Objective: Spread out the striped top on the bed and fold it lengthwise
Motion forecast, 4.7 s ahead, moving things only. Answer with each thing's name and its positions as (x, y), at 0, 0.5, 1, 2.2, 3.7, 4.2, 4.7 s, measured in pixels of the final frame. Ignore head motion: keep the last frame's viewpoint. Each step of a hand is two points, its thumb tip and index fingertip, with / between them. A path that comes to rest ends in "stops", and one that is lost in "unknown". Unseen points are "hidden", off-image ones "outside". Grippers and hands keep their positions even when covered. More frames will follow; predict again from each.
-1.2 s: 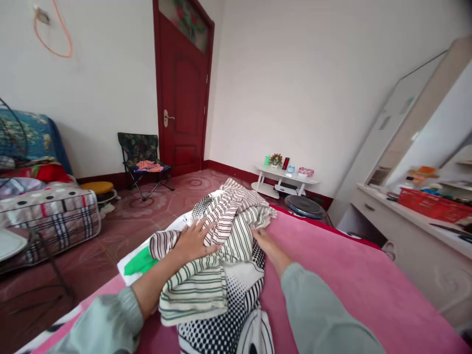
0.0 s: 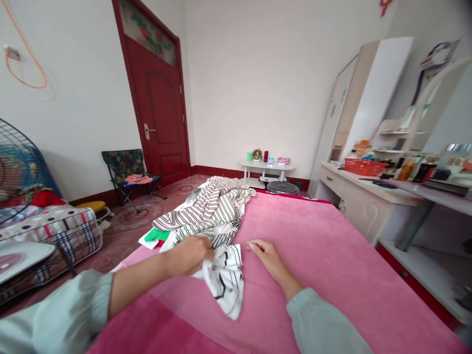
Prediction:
white top with dark brown stripes: (202, 205) (202, 205) (202, 205) (202, 199) (205, 193) (216, 184) (252, 186)
cream garment with green stripes: (218, 217) (218, 217) (218, 217) (210, 205) (205, 203) stops
white garment with black dots and print: (221, 265) (191, 258) hidden (179, 237) stops
left hand: (205, 257)/(211, 262) (204, 275)/(215, 270) unknown
right hand: (251, 242)/(245, 245) (250, 245)/(246, 246) (250, 248)/(245, 246) (250, 253)/(245, 252) (249, 250)/(245, 253) (251, 251)/(246, 252) (309, 226)/(291, 224)

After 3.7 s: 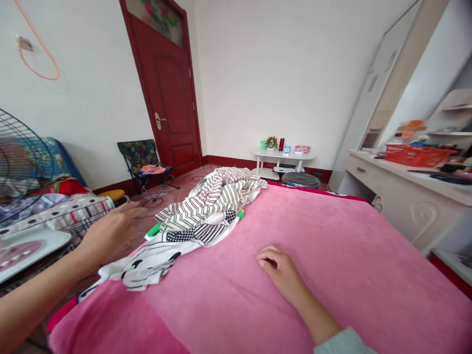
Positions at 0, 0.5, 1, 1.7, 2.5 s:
white top with dark brown stripes: (210, 188) (224, 177) (268, 183) (281, 242) (287, 244)
right hand: (262, 259)/(256, 263) (264, 260)/(258, 262) (345, 236)/(317, 229) (340, 238)/(326, 239) (288, 248)/(285, 241)

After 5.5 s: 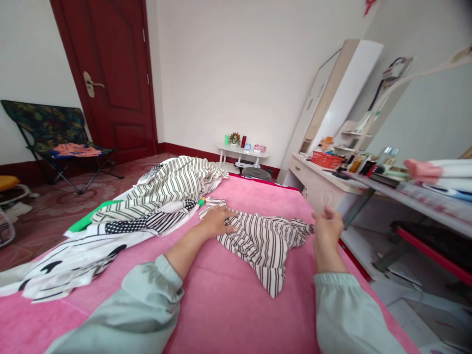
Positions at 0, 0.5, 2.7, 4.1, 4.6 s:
white top with dark brown stripes: (260, 241) (254, 246) (236, 214) (256, 241) (245, 255)
left hand: (237, 230)/(237, 217) (243, 228)/(240, 229) (209, 235)/(213, 233) (193, 238)/(196, 245) (190, 237)/(198, 248)
right hand: (306, 209)/(309, 203) (279, 226)/(289, 216) (237, 238)/(221, 219) unknown

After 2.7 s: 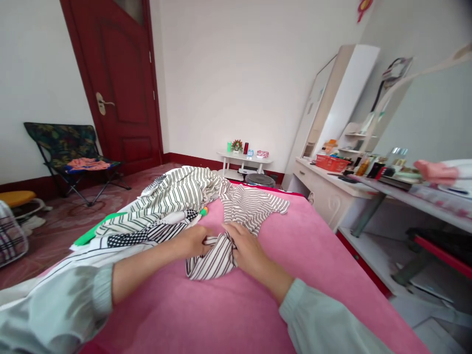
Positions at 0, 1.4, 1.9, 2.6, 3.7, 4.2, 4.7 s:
white top with dark brown stripes: (237, 224) (258, 253) (248, 269) (251, 246) (248, 251) (253, 249) (262, 237)
left hand: (211, 247)/(214, 245) (193, 251)/(196, 259) (191, 250)/(198, 262) (243, 229)/(241, 217) (235, 210)/(229, 200) (232, 199)/(228, 194) (238, 185)/(234, 176)

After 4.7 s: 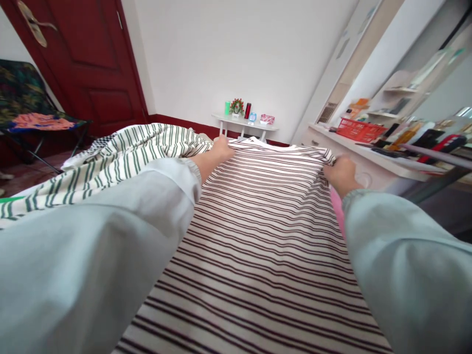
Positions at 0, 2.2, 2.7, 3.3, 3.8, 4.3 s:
white top with dark brown stripes: (262, 226) outside (266, 259) (251, 248) (254, 238) (252, 245)
left hand: (231, 155)/(226, 140) outside/(152, 334) (250, 212)/(244, 193) (251, 206)/(245, 190) (253, 182)/(246, 167) (248, 185)/(241, 174)
right hand: (325, 165)/(335, 160) outside (303, 224)/(303, 210) (265, 196)/(268, 185) (267, 183)/(273, 176) (271, 185)/(277, 180)

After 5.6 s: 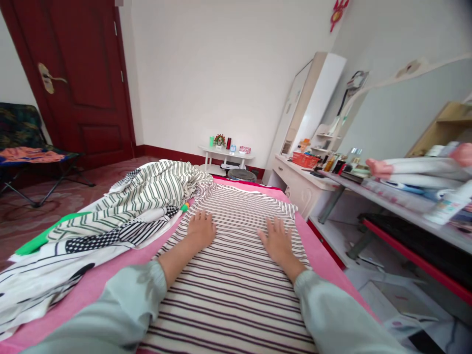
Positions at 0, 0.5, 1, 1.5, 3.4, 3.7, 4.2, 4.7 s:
white top with dark brown stripes: (235, 256) (227, 255) (229, 246) (234, 246) (242, 230) (247, 233) (250, 235) (248, 232)
left hand: (218, 224)/(212, 214) (210, 222)/(205, 211) (206, 199)/(204, 193) (211, 190)/(212, 184) (243, 304)/(239, 313) (240, 225)/(238, 212) unknown
right hand: (259, 231)/(265, 219) (253, 229)/(254, 222) (236, 227)/(236, 219) (236, 227)/(236, 219) unknown

